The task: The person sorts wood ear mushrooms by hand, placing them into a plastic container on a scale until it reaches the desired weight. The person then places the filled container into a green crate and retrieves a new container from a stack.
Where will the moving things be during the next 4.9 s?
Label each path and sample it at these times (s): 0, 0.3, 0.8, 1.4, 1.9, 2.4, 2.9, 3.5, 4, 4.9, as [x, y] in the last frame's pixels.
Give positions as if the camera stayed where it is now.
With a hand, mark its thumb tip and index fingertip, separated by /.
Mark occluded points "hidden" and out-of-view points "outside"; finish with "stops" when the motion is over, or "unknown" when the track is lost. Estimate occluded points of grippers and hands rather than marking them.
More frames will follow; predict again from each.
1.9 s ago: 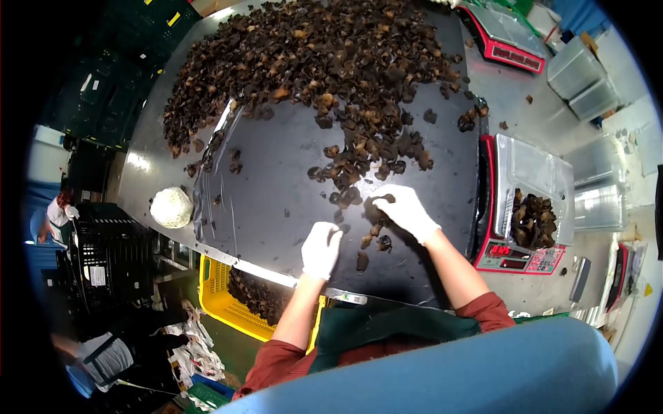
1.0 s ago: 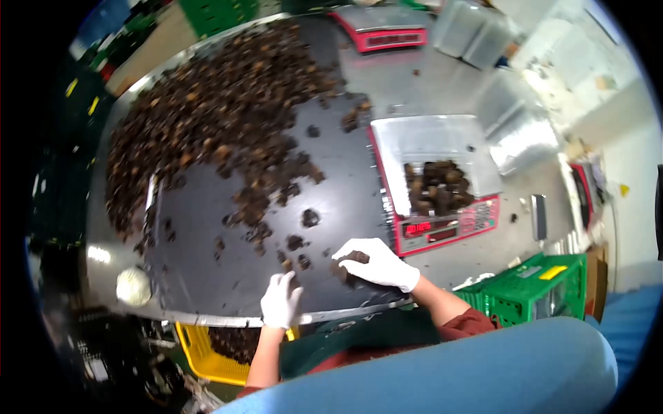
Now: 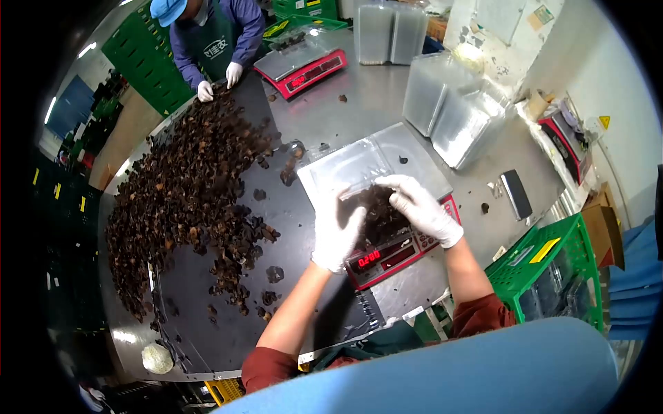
clear plastic clamshell container: [368, 202] [368, 202] [368, 202] [368, 202] [363, 200] [362, 214] [363, 252] [409, 290] [560, 350] hidden
left hand: [357, 210]/[347, 187] [306, 208]/[302, 193] [273, 280]/[274, 271] [290, 296]/[284, 285] [340, 256]/[332, 235] [337, 258]/[334, 250] [332, 289]/[317, 255] [369, 322]/[380, 292] [379, 297]/[386, 279] [310, 296]/[309, 282]
right hand: [393, 199]/[382, 183] [404, 158]/[404, 148] [427, 166]/[423, 168] [345, 295]/[334, 292] [383, 148]/[381, 138] [409, 219]/[407, 217] [408, 257]/[410, 251] [447, 324]/[461, 275] [572, 371]/[567, 365] [507, 158]/[505, 151]

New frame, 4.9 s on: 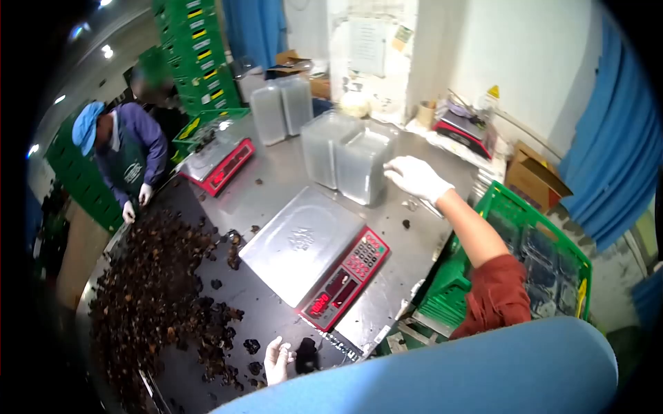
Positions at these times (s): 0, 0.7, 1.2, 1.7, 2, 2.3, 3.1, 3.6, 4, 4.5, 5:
clear plastic clamshell container: [357, 137] [328, 140] [304, 236] [313, 232] stops
handful of wood ear mushrooms: hidden hidden hidden hidden [210, 344] [234, 336] [255, 358] [261, 362] [269, 361] [312, 227] [309, 251]
left hand: [286, 350]/[281, 340] [269, 372]/[265, 365] [249, 390]/[242, 383] [223, 397]/[209, 397] [225, 367]/[200, 358] [221, 368]/[218, 365] [228, 380]/[228, 376] [274, 375]/[267, 372] [253, 380]/[252, 379] [242, 386]/[247, 386] [252, 378]/[252, 374]
right hand: [388, 175]/[388, 170] [337, 139]/[338, 132] [307, 280]/[294, 262] [220, 325]/[216, 302] [219, 347]/[205, 334] [226, 329]/[226, 330] [251, 335]/[235, 350] [260, 345]/[247, 359] [267, 344]/[256, 355] [306, 240]/[305, 224] [272, 382]/[243, 356]

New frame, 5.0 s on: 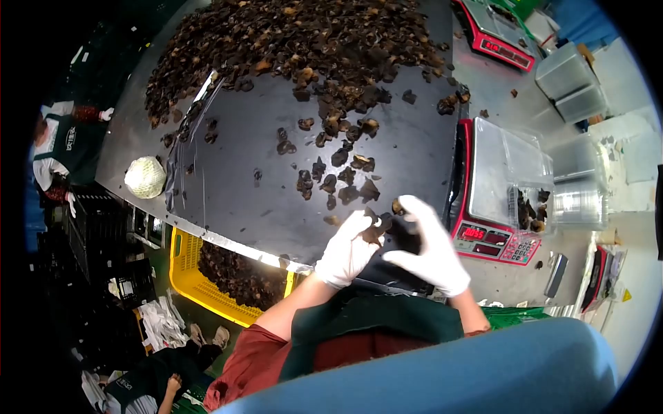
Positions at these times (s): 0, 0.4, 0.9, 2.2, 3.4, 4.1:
left hand: [362, 216]/[369, 213] [341, 230]/[346, 227] [277, 254]/[268, 238] [401, 206]/[404, 194] [397, 257]/[401, 216] [319, 230]/[323, 218]
right hand: [390, 253]/[404, 200] [441, 226]/[445, 217] [465, 222]/[466, 211] [421, 236]/[421, 225] [482, 234]/[486, 235] [426, 193]/[427, 182]

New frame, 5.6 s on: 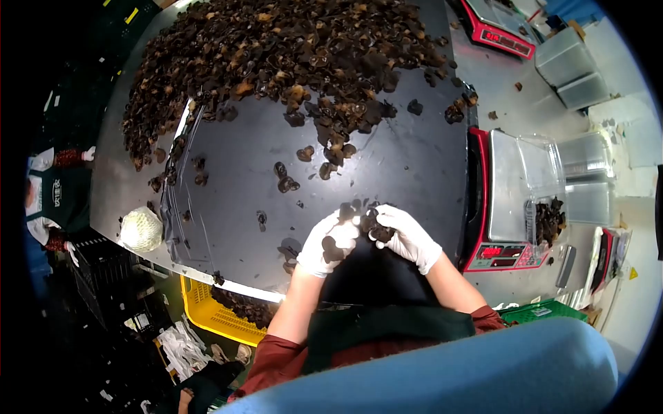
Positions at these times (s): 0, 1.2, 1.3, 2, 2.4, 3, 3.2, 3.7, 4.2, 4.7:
handful of wood ear mushrooms: [377, 226] [549, 224] [552, 224] hidden hidden hidden hidden hidden hidden hidden
handful of wood ear mushrooms: hidden hidden hidden hidden hidden [356, 207] [351, 207] [407, 203] [420, 204] hidden
left hand: [340, 212]/[351, 209] [315, 240]/[316, 222] [304, 241]/[305, 223] [296, 241]/[292, 216] [260, 213]/[264, 207] [294, 186]/[286, 181] [292, 186]/[286, 183] [329, 201]/[329, 177] [378, 201]/[378, 177] [392, 209]/[395, 203]
right hand: [382, 215]/[370, 212] [548, 227]/[562, 210] [550, 226]/[566, 210] [336, 270]/[329, 266] [356, 126]/[367, 103] [384, 219]/[380, 205] [349, 219]/[350, 195] [416, 202]/[407, 195] [435, 206]/[428, 189] [398, 148]/[411, 135]

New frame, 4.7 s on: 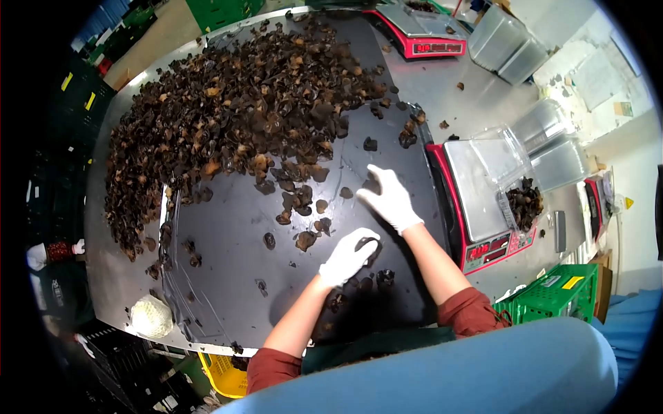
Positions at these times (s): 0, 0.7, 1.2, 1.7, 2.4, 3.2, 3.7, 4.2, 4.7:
clear plastic clamshell container: [514, 184] [514, 184] [514, 184] [514, 184] [514, 184] [514, 184] [514, 184] [515, 189] [508, 198]
handful of wood ear mushrooms: hidden hidden hidden hidden [342, 207] [432, 300] [552, 211] hidden hidden
handful of wood ear mushrooms: [367, 248] [303, 254] [257, 210] [264, 213] [273, 218] [404, 304] [477, 237] [529, 195] hidden
left hand: [374, 246]/[376, 239] [304, 254]/[298, 240] [265, 208]/[258, 194] [280, 214]/[276, 194] [282, 215]/[279, 208] [399, 304]/[401, 272] [476, 222]/[477, 214] [534, 195]/[522, 176] [524, 202]/[521, 185]
right hand: [364, 190]/[372, 173] [348, 158]/[342, 153] [314, 194]/[306, 189] [330, 211]/[335, 199] [336, 211]/[336, 201] [437, 285]/[415, 280] [548, 209]/[551, 196] [551, 183]/[547, 170] [539, 213]/[540, 198]

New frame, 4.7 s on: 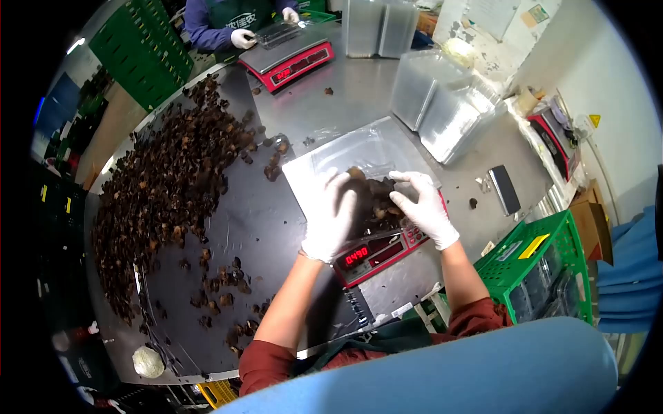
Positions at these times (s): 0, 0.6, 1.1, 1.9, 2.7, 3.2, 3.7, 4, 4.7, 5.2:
clear plastic clamshell container: [365, 191] [363, 192] [363, 192] [361, 206] [363, 276] [378, 290] [559, 297] [558, 268] hidden hidden
clear plastic clamshell container: hidden hidden hidden hidden hidden hidden hidden hidden [457, 85] [382, 127]
left hand: [352, 196]/[345, 177] [270, 228]/[270, 215] [368, 193]/[350, 160] [292, 222]/[300, 212] [327, 297]/[316, 260] [341, 306]/[352, 282] [397, 315]/[407, 289] [369, 298]/[375, 280] [279, 311]/[278, 299] [285, 319]/[284, 307]
right hand: [395, 196]/[394, 177] [459, 188]/[461, 188] [444, 182]/[447, 173] [407, 206]/[405, 181] [408, 260]/[406, 255] [424, 326]/[437, 288] [570, 319]/[570, 311] [573, 267]/[587, 271] [465, 110]/[469, 111] [394, 167]/[399, 164]

